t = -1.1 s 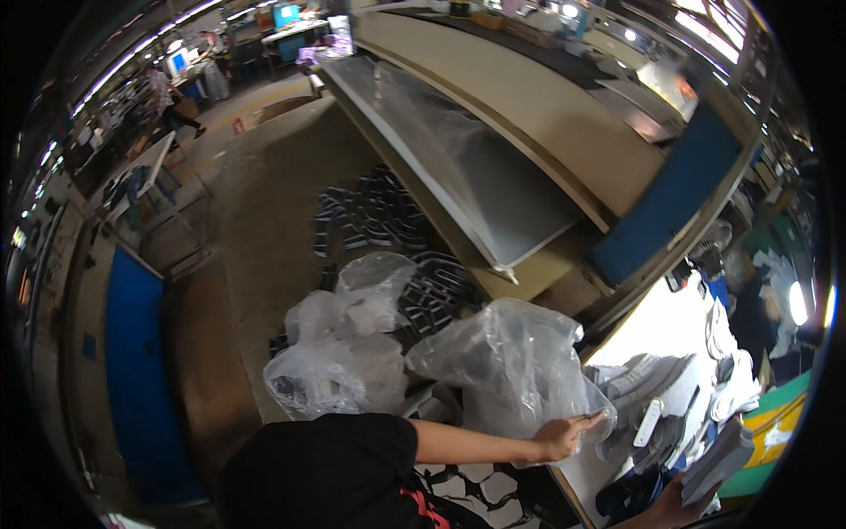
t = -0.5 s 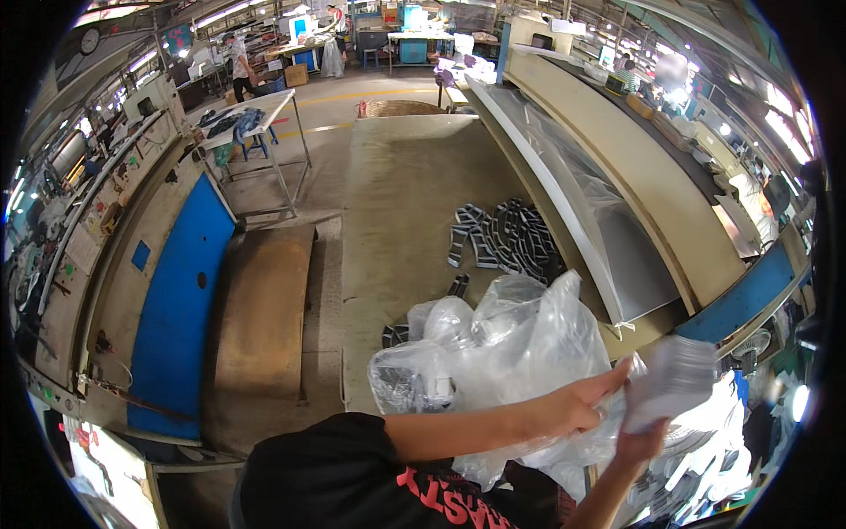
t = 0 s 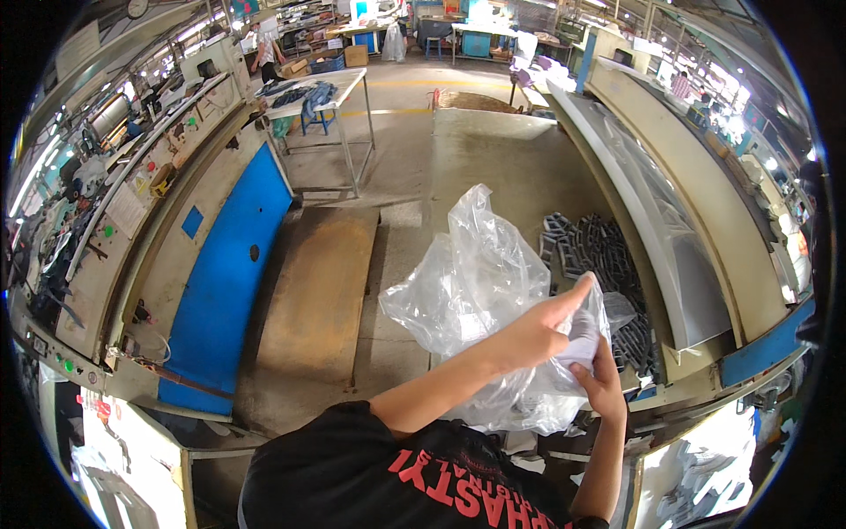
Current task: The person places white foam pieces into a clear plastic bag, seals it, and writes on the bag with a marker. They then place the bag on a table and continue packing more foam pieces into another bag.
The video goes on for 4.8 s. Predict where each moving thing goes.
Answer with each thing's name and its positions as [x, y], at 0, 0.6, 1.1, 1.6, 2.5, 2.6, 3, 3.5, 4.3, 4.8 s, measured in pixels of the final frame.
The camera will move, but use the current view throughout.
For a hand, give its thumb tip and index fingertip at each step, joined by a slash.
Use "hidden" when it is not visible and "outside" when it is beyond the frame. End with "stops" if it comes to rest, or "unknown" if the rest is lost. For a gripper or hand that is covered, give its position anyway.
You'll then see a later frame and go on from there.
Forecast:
stack of white foam pieces: [579, 341] [531, 344] [506, 341] [504, 348] [499, 360] [501, 338] [494, 342] [473, 368] stops
clear plastic bag: [562, 350] [551, 314] [522, 334] [472, 365] [479, 340] [489, 313] [499, 302] [515, 383] [479, 340] [488, 310]
crumpled clear plastic bag: [460, 284] [463, 323] [441, 343] [401, 314] [416, 354] [418, 349] [410, 337] [392, 355] [417, 361] [421, 350]
left hand: [557, 346]/[588, 281] [495, 299]/[537, 242] [449, 318]/[479, 278] [386, 370]/[390, 378] [412, 305]/[431, 299] [420, 279]/[441, 265] [399, 270]/[410, 250] [369, 307]/[380, 299] [449, 332]/[456, 321] [435, 267]/[447, 278]
right hand: [572, 368]/[586, 332] [591, 345]/[601, 323] [547, 366]/[584, 341] [491, 402]/[484, 426] [552, 319]/[527, 336] [568, 291]/[541, 302] [574, 282]/[554, 286] [617, 405]/[605, 406] [573, 295]/[555, 306] [552, 278]/[530, 282]

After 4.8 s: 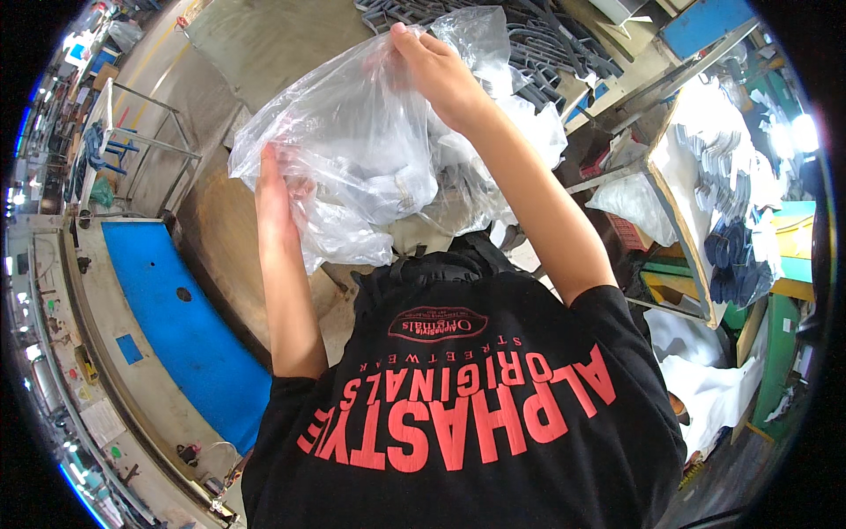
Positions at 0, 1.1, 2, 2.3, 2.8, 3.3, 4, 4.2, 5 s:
stack of white foam pieces: [397, 189] [378, 174] [386, 172] [394, 178] [406, 200] [396, 187] [374, 199] [375, 198] hidden
clear plastic bag: [354, 126] [330, 120] [350, 124] [358, 129] [396, 189] [389, 175] [370, 186] [368, 189] [402, 167]
crumpled clear plastic bag: [337, 227] [322, 224] [331, 228] [338, 230] [301, 186] [294, 178] [288, 191] [278, 198] [316, 231]
left hand: [264, 144]/[290, 139] [243, 134]/[263, 128] [259, 136]/[273, 126] [264, 138]/[284, 114] [363, 139]/[364, 117] [353, 142]/[328, 119] [355, 155]/[352, 146] [348, 137]/[363, 140] [350, 126]/[361, 130]
right hand: [392, 30]/[371, 57] [387, 89]/[378, 59] [393, 63]/[391, 46] [413, 49]/[373, 52] [355, 168]/[360, 151] [366, 107]/[353, 131] [374, 162]/[356, 151] [371, 151]/[358, 143] [412, 191]/[421, 191]

